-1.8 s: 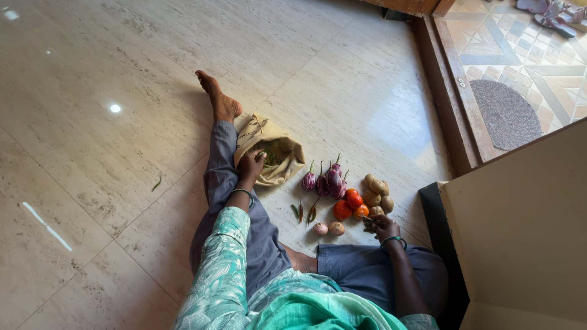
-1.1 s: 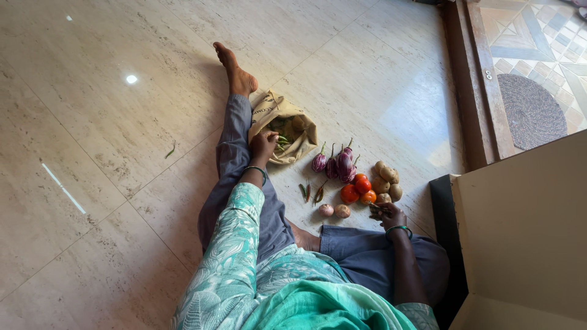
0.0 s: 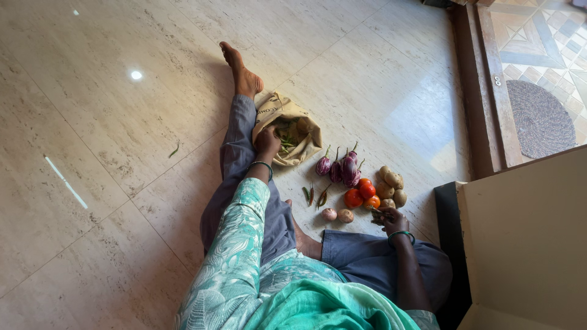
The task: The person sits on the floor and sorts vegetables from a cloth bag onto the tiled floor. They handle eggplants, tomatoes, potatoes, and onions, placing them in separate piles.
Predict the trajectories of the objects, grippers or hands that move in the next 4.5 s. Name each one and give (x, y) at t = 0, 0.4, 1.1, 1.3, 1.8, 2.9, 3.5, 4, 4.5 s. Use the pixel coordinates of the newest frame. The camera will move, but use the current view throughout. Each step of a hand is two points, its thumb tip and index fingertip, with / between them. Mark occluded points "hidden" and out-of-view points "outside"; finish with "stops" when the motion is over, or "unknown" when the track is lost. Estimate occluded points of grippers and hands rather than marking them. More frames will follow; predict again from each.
bunch of green chilies: (380, 217) (376, 218) (378, 216) (380, 214) (378, 212) (383, 213) (384, 214) (385, 211) (329, 220)
small handful of green chilies: hidden hidden hidden hidden hidden hidden (268, 126) (296, 172) (317, 219)
left hand: (275, 135)/(279, 126) (288, 132)/(291, 130) (293, 123)/(293, 121) (292, 122)/(292, 120) (291, 118)/(290, 118) (285, 115)/(285, 117) (272, 130)/(269, 121) (292, 163)/(292, 163) (326, 226)/(328, 219)
right hand: (380, 216)/(379, 207) (378, 217)/(377, 208) (377, 214)/(377, 207) (378, 212)/(379, 206) (379, 212)/(379, 205) (384, 211)/(384, 204) (384, 211)/(384, 203) (387, 210)/(388, 204) (335, 221)/(330, 214)

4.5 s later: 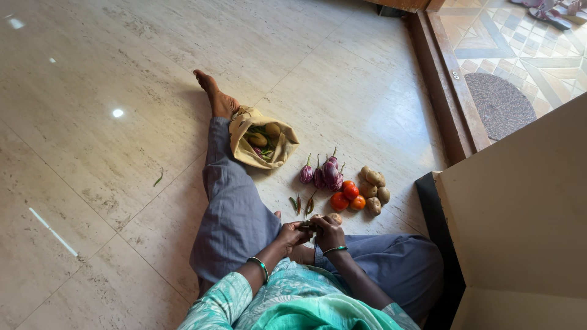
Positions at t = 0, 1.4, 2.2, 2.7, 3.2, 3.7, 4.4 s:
bunch of green chilies: (313, 225) (316, 213) (310, 225) (310, 220) (312, 222) (311, 218) (312, 216)
left hand: (313, 232)/(314, 225) (320, 224)/(319, 215) (309, 233)/(313, 216) (313, 225)/(312, 208) (315, 233)/(316, 222) (315, 226)/(315, 213) (320, 224)/(320, 216)

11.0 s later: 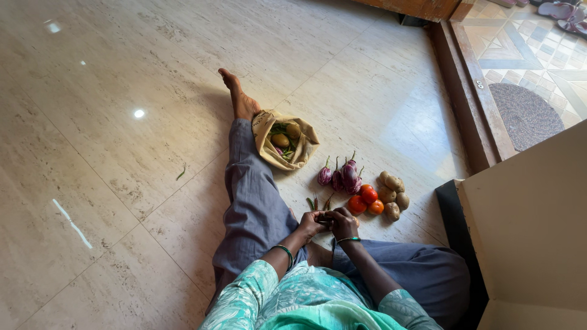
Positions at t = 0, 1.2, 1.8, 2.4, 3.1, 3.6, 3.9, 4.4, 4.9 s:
bunch of green chilies: (327, 218) (343, 210) (339, 211) (329, 220) (325, 223) (324, 221) (324, 221) (324, 221) (342, 215)
right hand: (333, 220)/(329, 214) (344, 214)/(342, 203) (341, 213)/(338, 204) (332, 222)/(326, 215) (330, 225)/(323, 220) (331, 222)/(324, 215) (329, 221)/(322, 216) (331, 223)/(324, 216) (345, 216)/(343, 206)

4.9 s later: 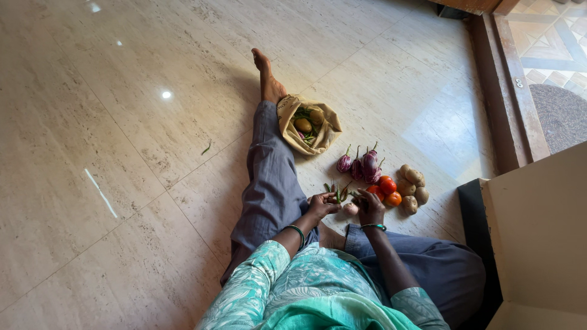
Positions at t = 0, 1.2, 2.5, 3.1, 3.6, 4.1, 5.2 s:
bunch of green chilies: (358, 199) (425, 202) (410, 201) (414, 204) (414, 203) (414, 204) (419, 201)
small handful of green chilies: (336, 197) (329, 189) (329, 187) (333, 188) stops
left hand: (341, 205)/(339, 191) (345, 192)/(324, 181) (335, 192)/(331, 178) (342, 193)/(332, 185) (305, 149)/(294, 129) (299, 148)/(282, 128) (307, 127)/(308, 114)
right hand: (361, 201)/(360, 190) (425, 200)/(427, 196) (411, 199)/(411, 193) (412, 201)/(413, 194) (415, 201)/(415, 195) (414, 200)/(415, 194) (420, 196)/(422, 191)

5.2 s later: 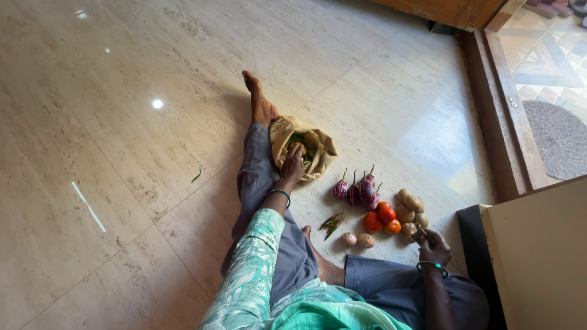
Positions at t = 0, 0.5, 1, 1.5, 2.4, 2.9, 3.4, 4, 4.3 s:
bunch of green chilies: (422, 236) (415, 233) (415, 228) (334, 244) (341, 242) (343, 241) (344, 244) (345, 240) (347, 238)
a few green chilies: hidden hidden (296, 163) (325, 246) (332, 244) (334, 242) stops
left hand: (302, 156)/(303, 142) (292, 152)/(293, 151) (301, 165)/(299, 163) (335, 251)/(338, 240) (342, 252)/(344, 241) (348, 247)/(347, 238) (345, 248)/(346, 238) (345, 248)/(344, 232) (345, 247)/(343, 230)
right hand: (422, 231)/(425, 225) (416, 230)/(418, 223) (415, 225)/(417, 219) (340, 246)/(331, 240) (347, 246)/(340, 236) (348, 241)/(344, 233) (352, 244)/(344, 236) (347, 239)/(347, 234) (350, 239)/(348, 232)

